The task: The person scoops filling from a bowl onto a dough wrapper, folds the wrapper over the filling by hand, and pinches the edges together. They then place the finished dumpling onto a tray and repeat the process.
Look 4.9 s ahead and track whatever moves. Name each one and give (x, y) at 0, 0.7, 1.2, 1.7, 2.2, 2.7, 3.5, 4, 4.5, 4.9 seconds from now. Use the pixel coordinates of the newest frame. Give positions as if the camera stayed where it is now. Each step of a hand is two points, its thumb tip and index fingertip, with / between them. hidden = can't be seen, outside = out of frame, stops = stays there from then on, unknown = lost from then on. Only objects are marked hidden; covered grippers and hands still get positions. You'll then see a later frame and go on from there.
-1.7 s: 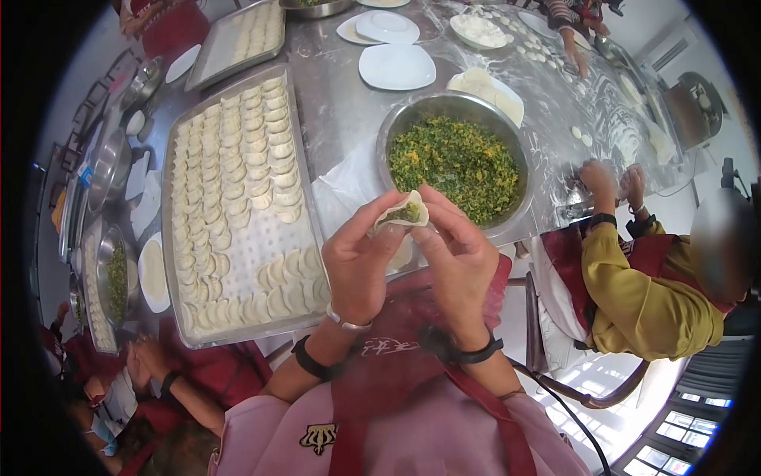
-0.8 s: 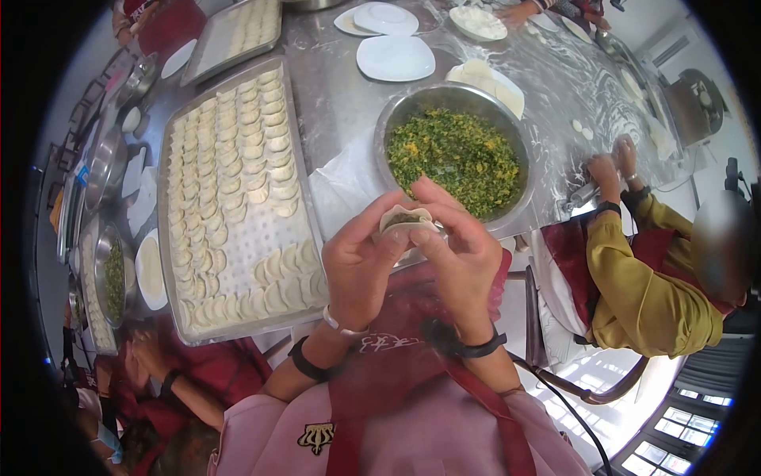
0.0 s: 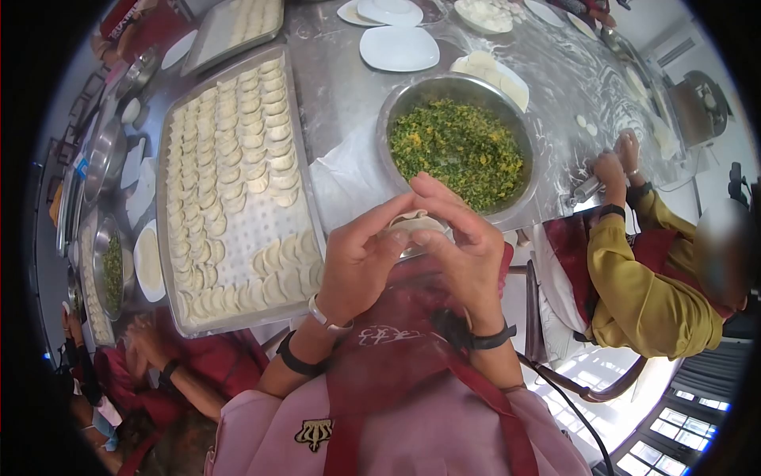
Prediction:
dumpling with green filling: (415, 223) (407, 230) (407, 217) (406, 225) (409, 229) (408, 234) (411, 236) (415, 252) (410, 244) (416, 245)
left hand: (402, 230)/(406, 197) (408, 239)/(409, 187) (410, 226)/(413, 190) (408, 232)/(411, 197) (408, 238)/(420, 202) (407, 247)/(418, 201) (408, 250)/(413, 203) (414, 259)/(416, 219) (400, 250)/(416, 221) (397, 250)/(414, 223)
right hand: (414, 236)/(418, 206) (420, 232)/(422, 212) (422, 225)/(426, 204) (416, 232)/(415, 213) (412, 237)/(409, 206) (411, 248)/(403, 225) (406, 247)/(401, 226) (403, 270)/(399, 247) (406, 252)/(409, 241) (404, 258)/(400, 236)

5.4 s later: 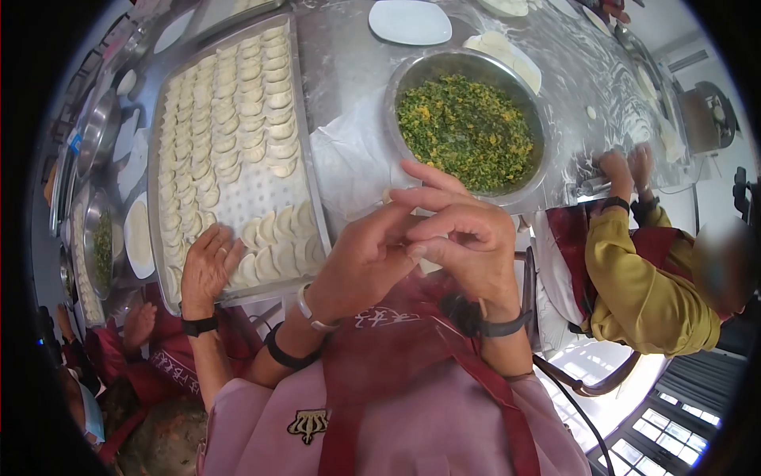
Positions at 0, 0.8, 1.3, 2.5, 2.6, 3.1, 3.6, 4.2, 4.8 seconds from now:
dumpling with green filling: (424, 223) (420, 224) (409, 225) (414, 227) (414, 228) (413, 252) (408, 263) (398, 242) (380, 268)
left hand: (418, 247)/(431, 204) (423, 237)/(421, 195) (393, 213)/(414, 181) (388, 213)/(430, 184) (390, 214)/(434, 188) (391, 216)/(442, 208) (402, 229)/(435, 228) (389, 241)/(418, 217) (375, 287)/(380, 236)
right hand: (412, 258)/(412, 237) (403, 234)/(399, 191) (400, 228)/(403, 174) (421, 221)/(423, 205) (421, 223)/(421, 208) (418, 248)/(414, 236) (416, 263)/(407, 244) (408, 247)/(395, 231) (392, 272)/(387, 247)

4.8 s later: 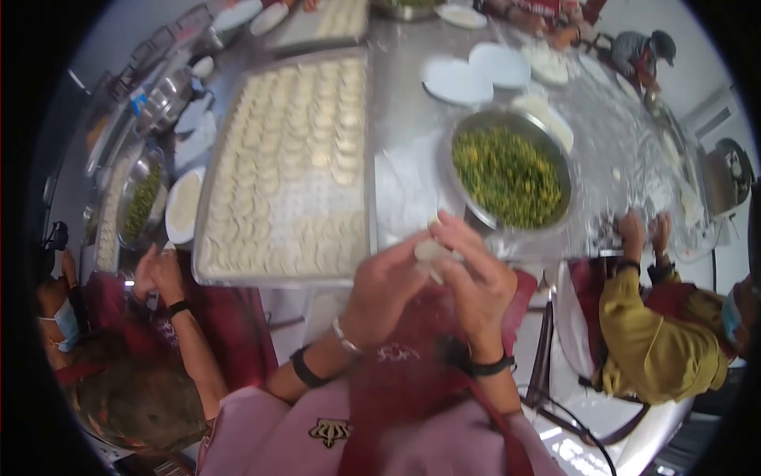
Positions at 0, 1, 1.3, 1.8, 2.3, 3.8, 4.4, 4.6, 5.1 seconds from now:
dumpling with green filling: (430, 252) (425, 267) (423, 276) (427, 291) (419, 280) (424, 264) (402, 255) (324, 234) (279, 219)
left hand: (425, 266)/(434, 228) (422, 278)/(430, 253) (426, 283)/(438, 263) (428, 291)/(438, 261) (424, 289)/(428, 254) (391, 242)/(435, 237) (401, 261)/(406, 237) (329, 237)/(334, 217) (275, 220)/(274, 208)
right hand: (440, 259)/(440, 235) (429, 269)/(430, 260) (425, 274)/(429, 268) (420, 290)/(423, 274) (418, 290)/(419, 263) (414, 277)/(436, 226) (396, 274)/(409, 235) (417, 272)/(419, 251) (421, 282)/(417, 267)

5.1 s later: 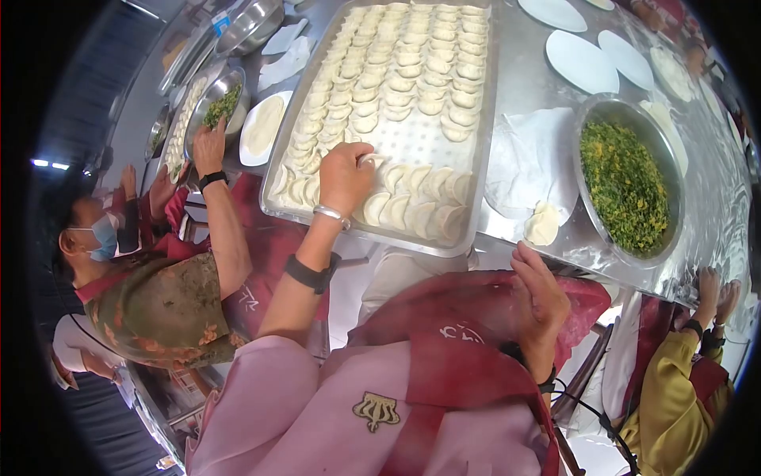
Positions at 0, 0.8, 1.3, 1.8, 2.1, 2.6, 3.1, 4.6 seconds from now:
small scrap of dough: (542, 224) (542, 224) (554, 256) (559, 293) (642, 323) (682, 262) (702, 216) hidden
left hand: (366, 161)/(367, 148) (368, 166)/(368, 144) (505, 268)/(518, 244) (545, 286)/(557, 279) (551, 237)/(557, 231) (556, 223)/(563, 209) (563, 228)/(566, 209) (566, 228)/(570, 209)
right hand: (515, 278)/(518, 261) (531, 252)/(554, 221) (558, 258)/(553, 250) (554, 284)/(544, 273) (628, 316)/(627, 298) (705, 275)/(701, 254) (703, 209)/(697, 200) (680, 154)/(680, 158)

